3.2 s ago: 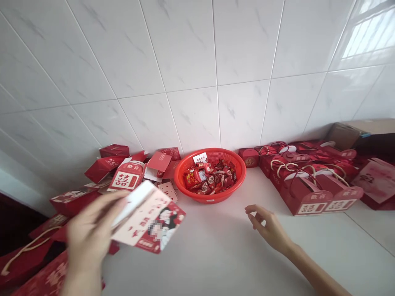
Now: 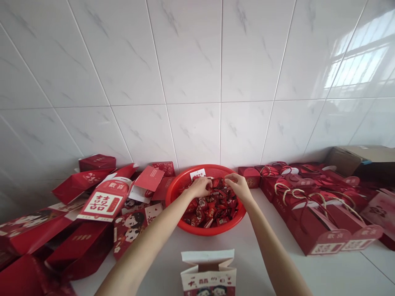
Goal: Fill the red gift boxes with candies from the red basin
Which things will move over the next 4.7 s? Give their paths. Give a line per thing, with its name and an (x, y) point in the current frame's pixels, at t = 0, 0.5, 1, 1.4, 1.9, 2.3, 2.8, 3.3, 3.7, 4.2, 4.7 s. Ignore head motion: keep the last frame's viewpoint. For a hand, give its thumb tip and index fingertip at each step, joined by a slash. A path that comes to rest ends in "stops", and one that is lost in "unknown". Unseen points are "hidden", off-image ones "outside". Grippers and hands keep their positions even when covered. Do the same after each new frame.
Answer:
handful of red wrapped candies: hidden (222, 181) (220, 182) (220, 182) (228, 181) (224, 178) (231, 180) (230, 178) (228, 180) (224, 178) (229, 175)
left hand: (206, 192)/(212, 188) (216, 178)/(213, 179) (212, 177)/(210, 173) (219, 184)/(216, 181) (223, 190)/(219, 191) (225, 181)/(225, 181) (213, 198)/(212, 192) (211, 185)/(213, 183) (211, 181)/(215, 179) (228, 185)/(225, 187) (227, 181)/(228, 181)
right hand: (225, 179)/(224, 178) (217, 185)/(220, 182) (225, 185)/(220, 182) (218, 184)/(224, 182) (225, 177)/(229, 176) (223, 177)/(225, 176) (228, 175)/(232, 178) (231, 171)/(235, 177) (225, 173)/(230, 177) (222, 178)/(225, 175) (223, 174)/(224, 174)

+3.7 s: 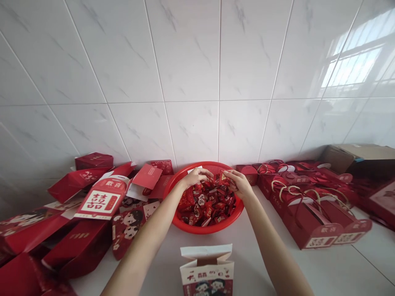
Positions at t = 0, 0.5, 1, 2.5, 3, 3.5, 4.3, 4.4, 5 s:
left hand: (210, 179)/(213, 177) (226, 183)/(223, 185) (225, 180)/(226, 179) (209, 193)/(215, 187) (217, 204)/(221, 198) (218, 192)/(221, 189) (207, 203)/(217, 190) (204, 204)/(214, 193) (216, 191)/(226, 188)
right hand: (223, 171)/(228, 176) (220, 176)/(223, 174) (221, 172)/(222, 172) (228, 169)/(230, 170) (228, 169)/(230, 170) (230, 169)/(232, 170) (229, 170)/(230, 170) (229, 170)/(230, 170) (232, 167)/(235, 169)

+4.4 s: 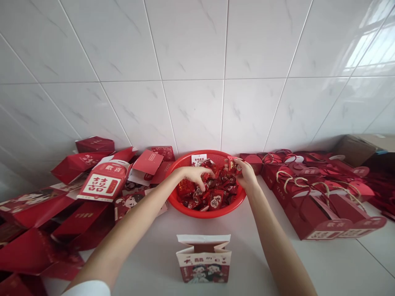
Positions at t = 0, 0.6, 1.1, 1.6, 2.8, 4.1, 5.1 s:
handful of red wrapped candies: (231, 166) (235, 163) (237, 163) (237, 162) (235, 164) (231, 177) (212, 215)
green and white candy packet: hidden hidden hidden hidden (200, 168) (210, 181) hidden
left hand: (204, 191)/(215, 181) (217, 179)/(228, 177) (220, 183)/(225, 185) (210, 175)/(215, 177) (200, 172)/(201, 171) (194, 198)/(204, 187) (201, 266)/(203, 225)
right hand: (232, 159)/(233, 159) (235, 155)/(238, 158) (238, 156)/(239, 156) (238, 156)/(239, 156) (235, 156)/(238, 158) (214, 180)/(221, 174) (207, 226)/(214, 226)

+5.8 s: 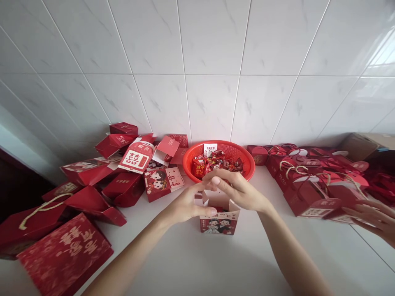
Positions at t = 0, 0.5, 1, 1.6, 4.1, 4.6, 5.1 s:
red and cream gift box with cartoon couple: (219, 215) (219, 214) (218, 209) (217, 210) hidden (364, 203) (364, 203)
red floral gift box with gold lettering: (67, 255) (67, 255) (67, 255) (67, 255) hidden hidden (212, 230)
left hand: (218, 212)/(221, 188) (217, 200)/(218, 193) (208, 195)/(212, 177) (210, 197)/(213, 195) unknown
right hand: (213, 179)/(205, 189) (223, 179)/(216, 171) (229, 195)/(226, 192) (228, 192)/(232, 203) (275, 200)/(271, 197) (260, 206)/(256, 203) (231, 248)/(228, 213)

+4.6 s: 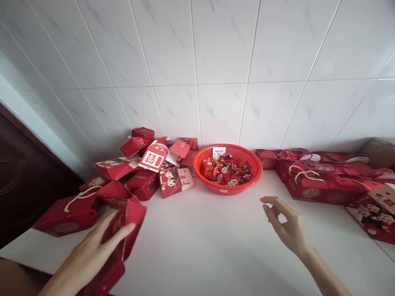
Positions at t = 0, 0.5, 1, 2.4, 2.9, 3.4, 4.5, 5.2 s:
red floral gift box with gold lettering: hidden (220, 227) (225, 211) (227, 214) stops
handful of red wrapped candies: hidden hidden hidden hidden (232, 173) (241, 160) (242, 160) (234, 161)
right hand: (265, 206)/(261, 204) (236, 243)/(234, 212) (230, 227)/(233, 210) (235, 187)/(231, 178) (231, 182)/(231, 173) (239, 160)/(239, 157) (240, 160)/(237, 158) (236, 161)/(232, 158)

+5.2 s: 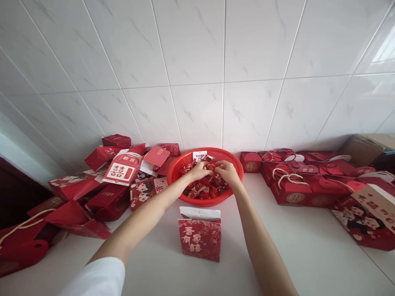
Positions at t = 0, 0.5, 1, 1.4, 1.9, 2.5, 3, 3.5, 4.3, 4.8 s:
handful of red wrapped candies: (215, 168) (216, 169) (221, 167) (221, 167) (223, 166) (219, 164) (219, 165) (224, 165) (223, 164) (218, 165)
left hand: (217, 174)/(214, 170) (220, 181)/(218, 176) (217, 176)/(214, 175) (208, 175)/(211, 172) (212, 187)/(214, 183) (219, 166)/(216, 163) (216, 168)/(219, 161) (214, 196)/(213, 189) (206, 172)/(208, 168) (213, 159)/(210, 150)
right hand: (217, 169)/(214, 165) (216, 165)/(218, 166) (222, 161)/(220, 165) (222, 160)/(221, 163) (221, 160)/(221, 161) (217, 159)/(222, 163) (217, 159)/(218, 161) (224, 155)/(229, 160) (221, 157)/(225, 158) (214, 161)/(219, 161)

